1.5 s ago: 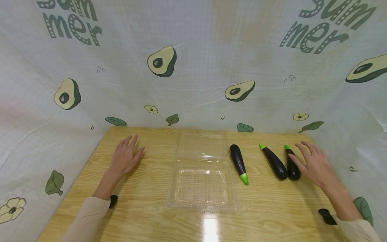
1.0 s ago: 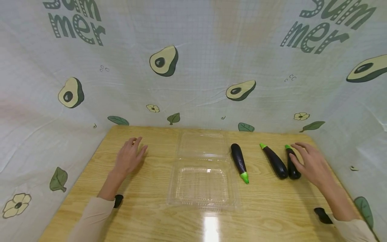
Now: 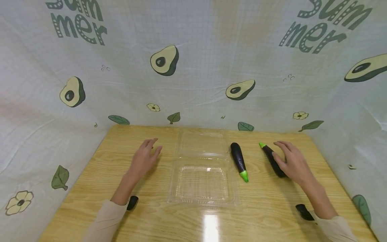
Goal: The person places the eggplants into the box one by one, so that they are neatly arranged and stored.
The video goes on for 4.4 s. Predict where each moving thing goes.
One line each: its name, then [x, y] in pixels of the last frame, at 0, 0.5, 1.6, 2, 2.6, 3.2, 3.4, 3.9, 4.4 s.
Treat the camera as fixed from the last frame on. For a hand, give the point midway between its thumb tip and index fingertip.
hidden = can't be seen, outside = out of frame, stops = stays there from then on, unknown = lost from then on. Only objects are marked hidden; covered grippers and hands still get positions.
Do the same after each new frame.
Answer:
dark purple eggplant with green stem: [239, 161] [239, 161] [239, 161] [239, 161] [244, 159] [244, 152] [242, 150] [233, 151] [219, 159]
left hand: [159, 145] [168, 148] [177, 157] stops
right hand: [277, 150] [266, 151] [244, 159] [243, 163] [248, 163] [250, 159] [249, 157] [241, 159] [228, 166]

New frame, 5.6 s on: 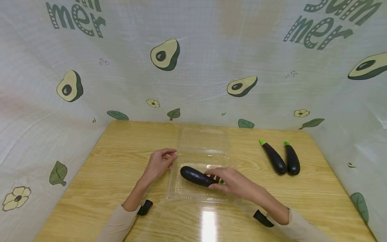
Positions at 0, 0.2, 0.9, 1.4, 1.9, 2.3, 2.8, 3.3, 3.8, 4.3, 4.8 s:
dark purple eggplant with green stem: [201, 178] [200, 182] [200, 191] stops
right hand: [208, 184] [207, 188] [207, 196] [212, 190] [222, 178] [233, 171] [248, 164] [261, 157] [270, 156] [274, 158] [275, 158]

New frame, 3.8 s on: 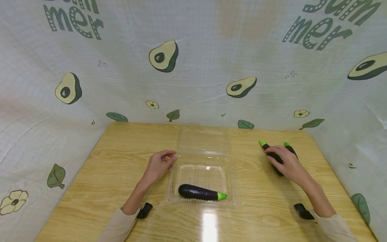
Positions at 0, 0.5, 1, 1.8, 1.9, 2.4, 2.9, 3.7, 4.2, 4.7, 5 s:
dark purple eggplant with green stem: [274, 158] [273, 159] [271, 160] [266, 162] [266, 162] [264, 162] [264, 159] [258, 159] [250, 157] [239, 159] [232, 160]
right hand: [270, 157] [274, 159] [275, 159] [270, 164] [269, 164] [265, 165] [265, 161] [259, 162] [253, 160] [242, 162] [234, 163]

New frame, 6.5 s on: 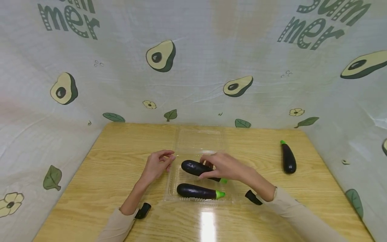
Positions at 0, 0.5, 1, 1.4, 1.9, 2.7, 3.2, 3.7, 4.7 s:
dark purple eggplant with green stem: [203, 171] [201, 176] stops
right hand: [201, 175] [198, 180] [197, 182] [198, 181] [208, 178] [229, 168] [244, 165] [257, 163] [279, 157]

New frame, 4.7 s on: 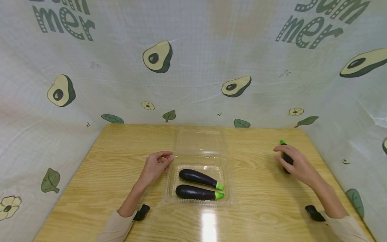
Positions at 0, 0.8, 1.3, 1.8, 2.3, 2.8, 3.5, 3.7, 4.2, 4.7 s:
dark purple eggplant with green stem: [287, 157] [286, 159] [284, 160] [283, 162] [281, 163] [279, 160] [275, 159] [273, 158] [264, 157] [254, 157]
right hand: [278, 157] [290, 160] [291, 164] unknown

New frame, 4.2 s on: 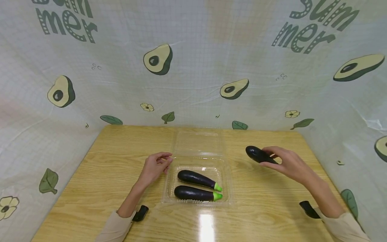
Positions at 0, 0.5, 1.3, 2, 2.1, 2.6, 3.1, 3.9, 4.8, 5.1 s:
dark purple eggplant with green stem: [262, 157] [252, 157] [233, 158] [215, 160] [212, 160] [203, 163] [199, 166] [200, 169] stops
right hand: [265, 160] [256, 161] [235, 162] [214, 163] [211, 163] [201, 166] [195, 168] [196, 170] [201, 172] [201, 172]

